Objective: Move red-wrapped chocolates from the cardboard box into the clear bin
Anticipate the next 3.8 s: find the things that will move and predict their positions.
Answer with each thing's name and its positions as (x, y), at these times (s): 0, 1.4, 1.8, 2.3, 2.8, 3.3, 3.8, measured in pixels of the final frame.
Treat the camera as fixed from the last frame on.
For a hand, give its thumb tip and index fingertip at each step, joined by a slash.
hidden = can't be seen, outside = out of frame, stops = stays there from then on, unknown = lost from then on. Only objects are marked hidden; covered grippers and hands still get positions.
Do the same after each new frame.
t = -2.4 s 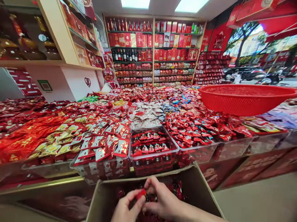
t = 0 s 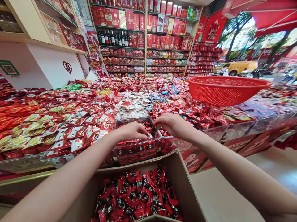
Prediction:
left hand: (146, 138)/(148, 138) (143, 143)/(137, 142) (147, 142)/(141, 143) (133, 191)/(135, 192) (124, 198)/(129, 193) (138, 184)/(134, 166) (139, 184)/(135, 176)
right hand: (159, 125)/(154, 126) (156, 137)/(152, 137) (154, 138)/(150, 136) (157, 192)/(149, 195) (138, 194)/(145, 190) (135, 177)/(137, 169) (135, 183)/(134, 177)

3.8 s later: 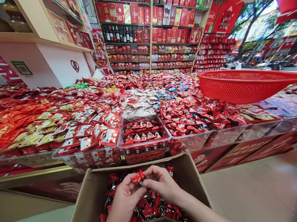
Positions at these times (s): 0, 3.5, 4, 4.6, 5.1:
right hand: (144, 184)/(143, 177) (121, 152)/(126, 153) unknown

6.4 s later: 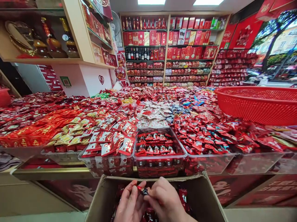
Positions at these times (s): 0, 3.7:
left hand: (137, 189)/(136, 182) (159, 207)/(155, 206)
right hand: (146, 199)/(148, 201) (162, 219)/(159, 205)

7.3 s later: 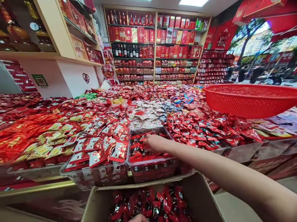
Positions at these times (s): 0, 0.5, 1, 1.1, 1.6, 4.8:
red-wrapped chocolate: hidden hidden hidden (152, 213) (155, 197) hidden
right hand: (147, 152)/(145, 146) outside/(162, 219) outside outside/(154, 215) (159, 192)/(151, 199) (166, 191)/(167, 189)

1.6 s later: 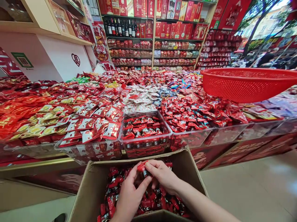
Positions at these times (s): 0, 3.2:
left hand: (148, 177)/(145, 164) (128, 188)/(130, 188)
right hand: (145, 164)/(139, 170) (151, 161)/(152, 161)

